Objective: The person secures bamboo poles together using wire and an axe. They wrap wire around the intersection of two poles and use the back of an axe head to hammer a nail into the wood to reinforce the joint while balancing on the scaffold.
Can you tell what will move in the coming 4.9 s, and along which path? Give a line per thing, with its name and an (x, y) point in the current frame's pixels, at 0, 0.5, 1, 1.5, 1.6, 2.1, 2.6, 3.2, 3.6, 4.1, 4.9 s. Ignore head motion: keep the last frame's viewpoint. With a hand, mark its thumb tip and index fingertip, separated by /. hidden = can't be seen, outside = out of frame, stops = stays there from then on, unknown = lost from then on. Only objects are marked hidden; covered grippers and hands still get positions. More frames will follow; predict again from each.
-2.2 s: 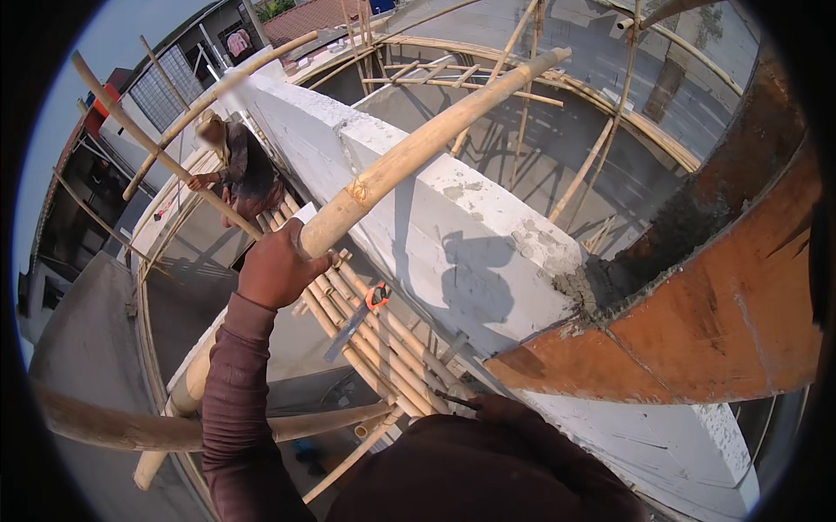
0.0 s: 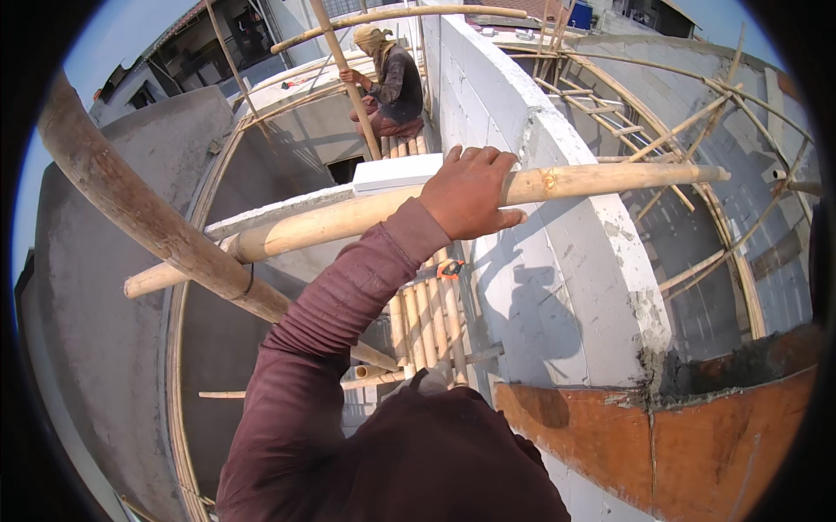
dark metal pincers: hidden (492, 445) (398, 447) (444, 485) (453, 493) (387, 485) (377, 499) outside outside outside outside
left hand: (513, 216)/(504, 160) (528, 382)/(542, 369) (463, 329)/(466, 323) (493, 362)/(489, 357) (488, 364)/(485, 358) (501, 392)/(495, 387) (507, 423)/(502, 416) outside/(491, 518) outside outside outside
right hand: (504, 435)/(505, 434) (475, 454)/(476, 454) (381, 441)/(377, 440) (419, 475)/(418, 475) (433, 484)/(433, 484) (375, 471)/(371, 470) (376, 487)/(367, 484) outside outside outside outside

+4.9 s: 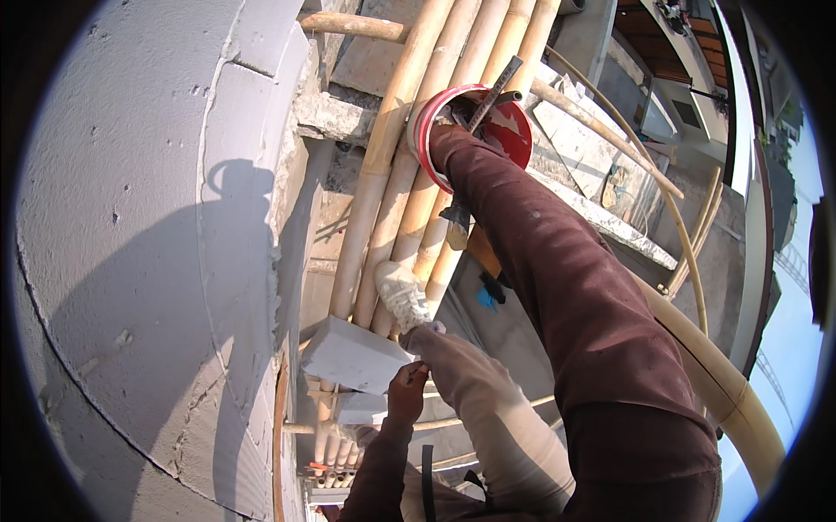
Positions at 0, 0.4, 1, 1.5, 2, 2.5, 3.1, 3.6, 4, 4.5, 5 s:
axe with taped wooden handle: (461, 209) (461, 209) (461, 209) (461, 209) (461, 209) (476, 179) (494, 232) (416, 470) (335, 512) outside outside
bunch of nails: hidden hidden hidden hidden (444, 260) (378, 381) hidden hidden hidden hidden hidden
left hand: (424, 368)/(423, 363) (420, 365)/(421, 361) (420, 356)/(422, 353) (401, 352)/(403, 350) (426, 252)/(450, 235) (371, 363)/(381, 351) (378, 423)/(392, 421) (362, 481)/(371, 473) (335, 499)/(336, 483) outside/(335, 518) outside
right hand: (428, 151)/(429, 141) (428, 152)/(430, 142) (426, 146)/(429, 141) (438, 133)/(441, 132) (481, 279)/(460, 271) (467, 180)/(463, 191) (503, 264)/(470, 271) (415, 489)/(405, 490) outside/(363, 519) outside outside

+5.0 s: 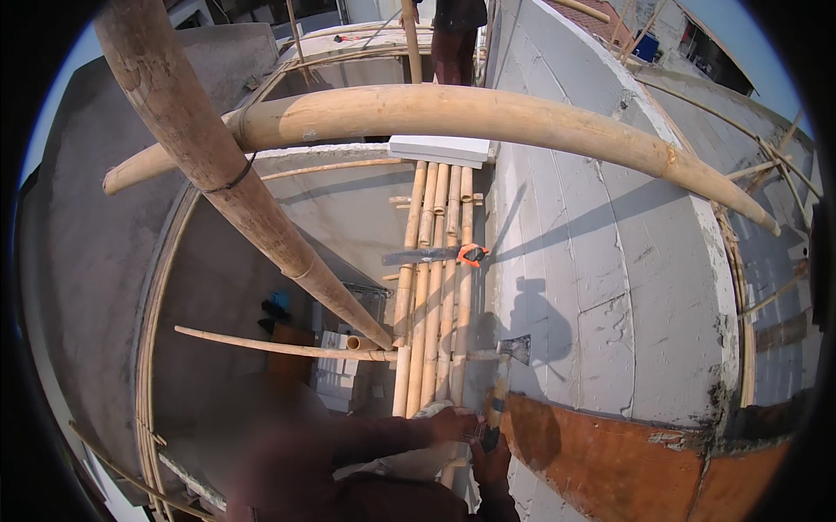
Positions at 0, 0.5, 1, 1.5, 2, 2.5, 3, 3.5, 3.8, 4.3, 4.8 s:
axe with taped wooden handle: (499, 391) (489, 357) (519, 315) (480, 370) (477, 349) (490, 295) (462, 233) (420, 155) (383, 148) (321, 140) (312, 184)
bunch of nails: hidden hidden (403, 314) (401, 374) (425, 319) (399, 278) (414, 242) (402, 189) (382, 177) (351, 177) (371, 155)
left hand: (481, 417)/(485, 422) (452, 347)/(456, 353) (405, 306)/(405, 309) (407, 366)/(409, 374) (430, 317)/(431, 329) (402, 274)/(407, 280) (410, 237)/(415, 242) (402, 185)/(408, 185) (381, 172)/(390, 173) (353, 168)/(363, 169) (368, 140)/(377, 152)
right hand: (475, 442)/(485, 438) (482, 384)/(488, 387) (502, 356)/(507, 365) (470, 388)/(473, 400) (471, 358)/(475, 369) (483, 310)/(487, 318) (455, 245)/(458, 250) (418, 175)/(419, 174) (397, 162)/(396, 160) (365, 137)/(360, 138) (359, 144)/(356, 147)

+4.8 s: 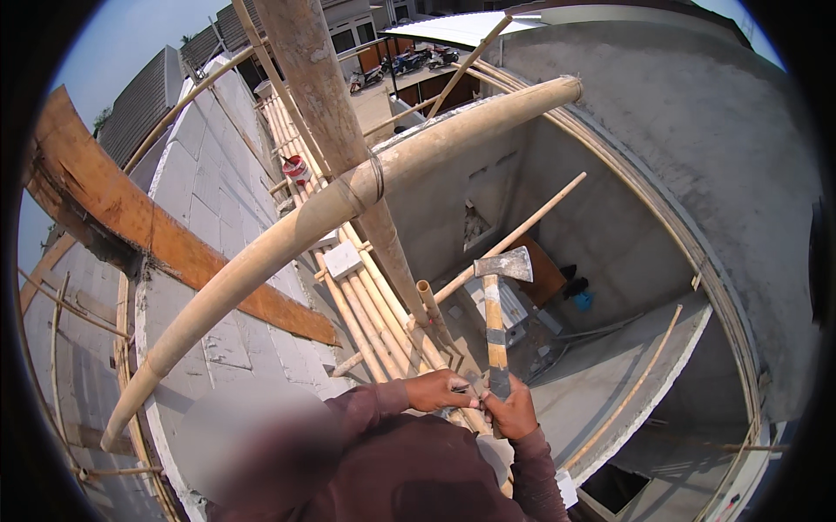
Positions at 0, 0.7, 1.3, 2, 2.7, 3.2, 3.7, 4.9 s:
axe with taped wooden handle: (495, 320) (529, 307) (466, 301) (514, 366) (470, 294) (456, 290) (463, 288) (465, 293)
bunch of nails: (464, 389) (380, 243) (379, 238) stops
left hand: (476, 399)/(469, 402) (380, 201)/(400, 199) (382, 196)/(401, 195) (380, 197)/(399, 194) (381, 198)/(401, 197) (379, 197)/(398, 196) (387, 203)/(405, 204) (381, 201)/(411, 207)
right hand: (484, 390)/(488, 387) (464, 352)/(476, 329) (423, 333)/(435, 317) (437, 360)/(463, 334) (421, 335)/(446, 321) (423, 333)/(445, 324) (425, 332)/(444, 319) (428, 319)/(442, 316)

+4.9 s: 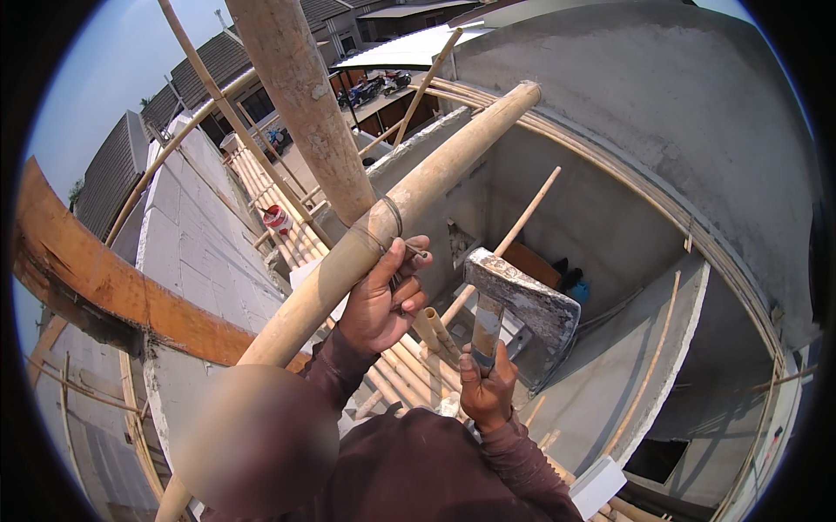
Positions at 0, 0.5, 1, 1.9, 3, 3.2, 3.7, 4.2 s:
axe with taped wooden handle: (490, 320) (530, 318) (514, 336) (477, 335) (444, 288) (582, 396) (610, 458) (600, 446)
bunch of nails: (393, 283) (214, 497) hidden hidden hidden hidden hidden hidden
single steel nail: (417, 251) (375, 265) stops
left hand: (390, 247)/(421, 246) (197, 472)/(201, 452) (163, 345)/(173, 353) (169, 352)/(179, 376) (170, 348)/(179, 370) stops
right hand: (460, 354)/(471, 346) (507, 362)/(507, 354) (494, 389)/(496, 386) (450, 366)/(460, 339) (439, 330)/(453, 325) (491, 399)/(501, 358) (532, 448)/(538, 388) (512, 432)/(521, 385)

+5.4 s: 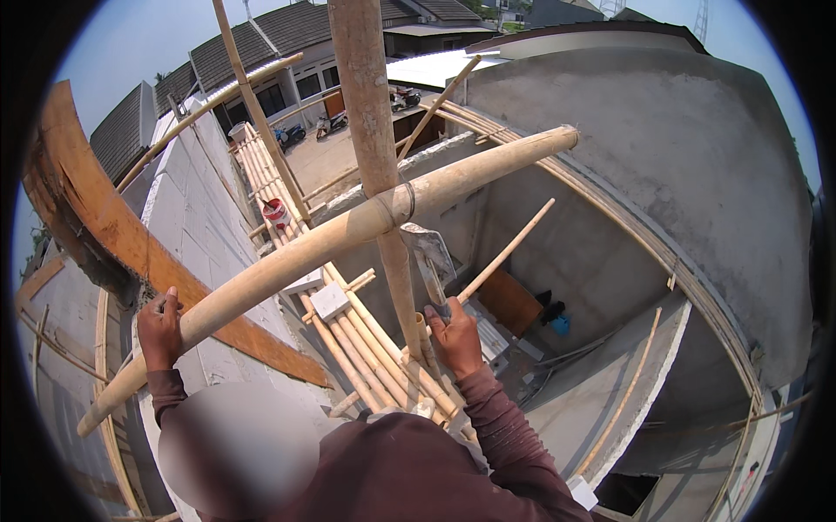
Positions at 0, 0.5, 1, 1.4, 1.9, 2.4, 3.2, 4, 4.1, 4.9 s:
axe with taped wooden handle: (431, 277) (433, 272) (622, 420) (445, 344) (465, 366) (462, 372) (461, 312) (495, 285) (493, 291) (463, 265)
bunch of nails: hidden hidden hidden hidden (160, 323) (211, 375) (434, 332) (404, 257) (404, 253) (401, 240)
single steel nail: hidden hidden hidden hidden hidden hidden hidden (424, 228) (424, 224) (418, 209)
left hand: (173, 290)/(176, 313) (171, 291)/(174, 312) (164, 298)/(168, 316) (164, 295)/(169, 314) (166, 299)/(166, 306) (221, 354)/(246, 349) (435, 328)/(456, 314) (402, 221)/(423, 220) (404, 217)/(422, 217) (401, 208)/(417, 206)
right hand: (429, 312)/(443, 316) (448, 323)/(457, 321) (615, 468)/(624, 396) (439, 365)/(448, 361) (468, 397)/(481, 402) (462, 399)/(474, 399) (440, 362)/(444, 361) (455, 333)/(457, 332) (456, 340)/(459, 336) (455, 314)/(461, 305)

